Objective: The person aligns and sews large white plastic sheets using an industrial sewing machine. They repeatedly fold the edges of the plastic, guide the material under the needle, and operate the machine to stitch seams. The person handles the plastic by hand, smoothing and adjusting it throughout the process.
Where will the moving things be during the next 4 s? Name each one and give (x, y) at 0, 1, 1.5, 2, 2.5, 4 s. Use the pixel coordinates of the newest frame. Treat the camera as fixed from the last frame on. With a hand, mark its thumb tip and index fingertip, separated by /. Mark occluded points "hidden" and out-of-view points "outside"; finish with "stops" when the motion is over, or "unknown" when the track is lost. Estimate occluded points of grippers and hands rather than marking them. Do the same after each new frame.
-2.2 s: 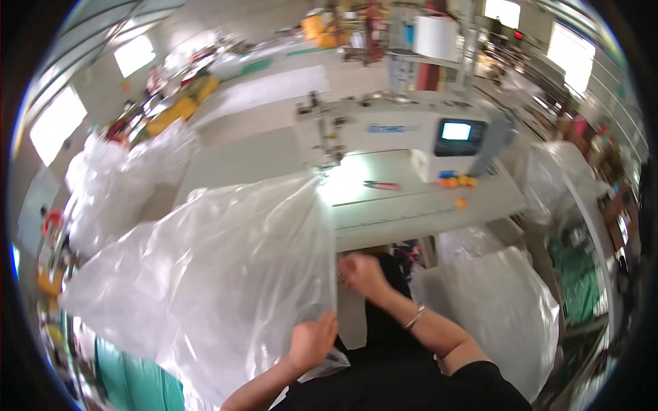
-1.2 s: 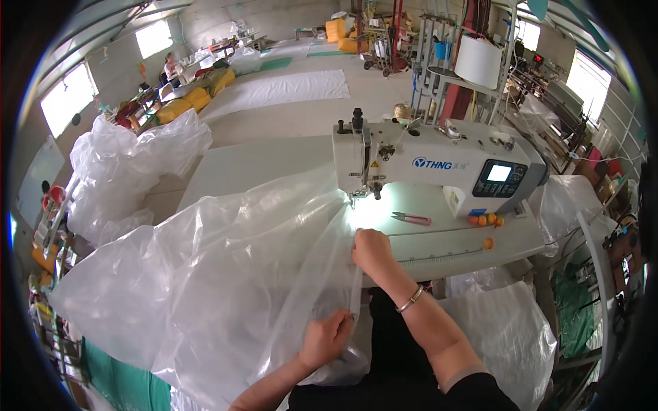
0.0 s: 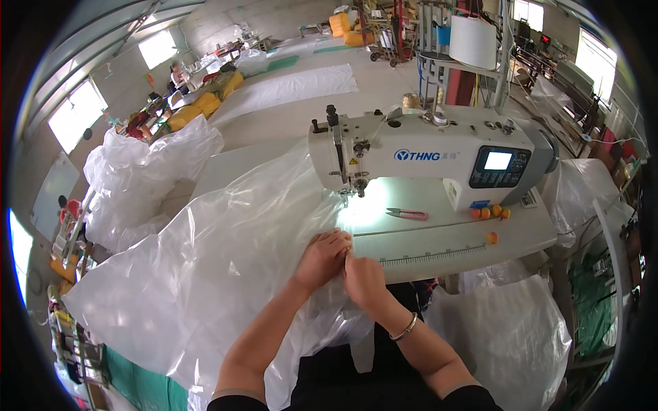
large translucent white plastic sheet: (221, 267) (223, 278) (222, 305) (227, 315) (220, 317) (221, 281)
left hand: (345, 248)/(349, 244) (299, 331)/(288, 323) (320, 388)/(317, 386) (324, 368)/(327, 360) (319, 368)/(329, 366) (337, 334)/(339, 331)
right hand: (346, 267)/(351, 264) (342, 326)/(342, 322) (379, 368)/(388, 368) (362, 375)/(366, 377) (334, 385)/(332, 383) (355, 253)/(358, 245)

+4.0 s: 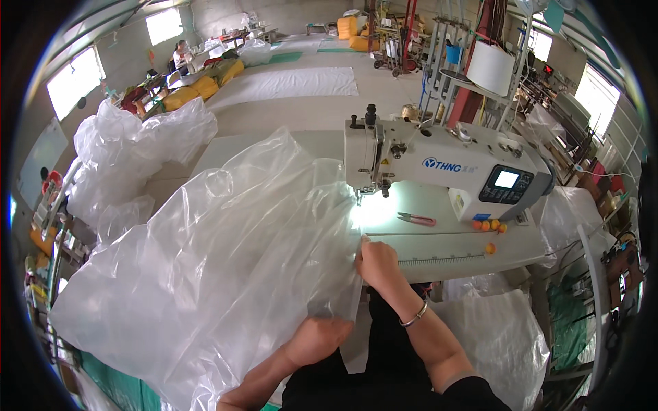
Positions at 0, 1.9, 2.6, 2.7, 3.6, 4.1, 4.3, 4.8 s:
large translucent white plastic sheet: (221, 272) (212, 276) (211, 282) (210, 283) (211, 276) (210, 268) stops
left hand: (345, 333)/(347, 330) (350, 245)/(355, 226) (357, 262)/(360, 242) (357, 268)/(362, 254) (350, 250)/(359, 237) (349, 218)/(352, 207) (355, 224)/(358, 216) (359, 232)/(360, 219)
right hand: (362, 253)/(365, 245) (336, 290)/(338, 299) (377, 290)/(381, 295) (378, 280)/(384, 283) (361, 254)/(363, 243) (360, 230)/(361, 227) (361, 238)/(363, 237) (379, 193)/(380, 202)

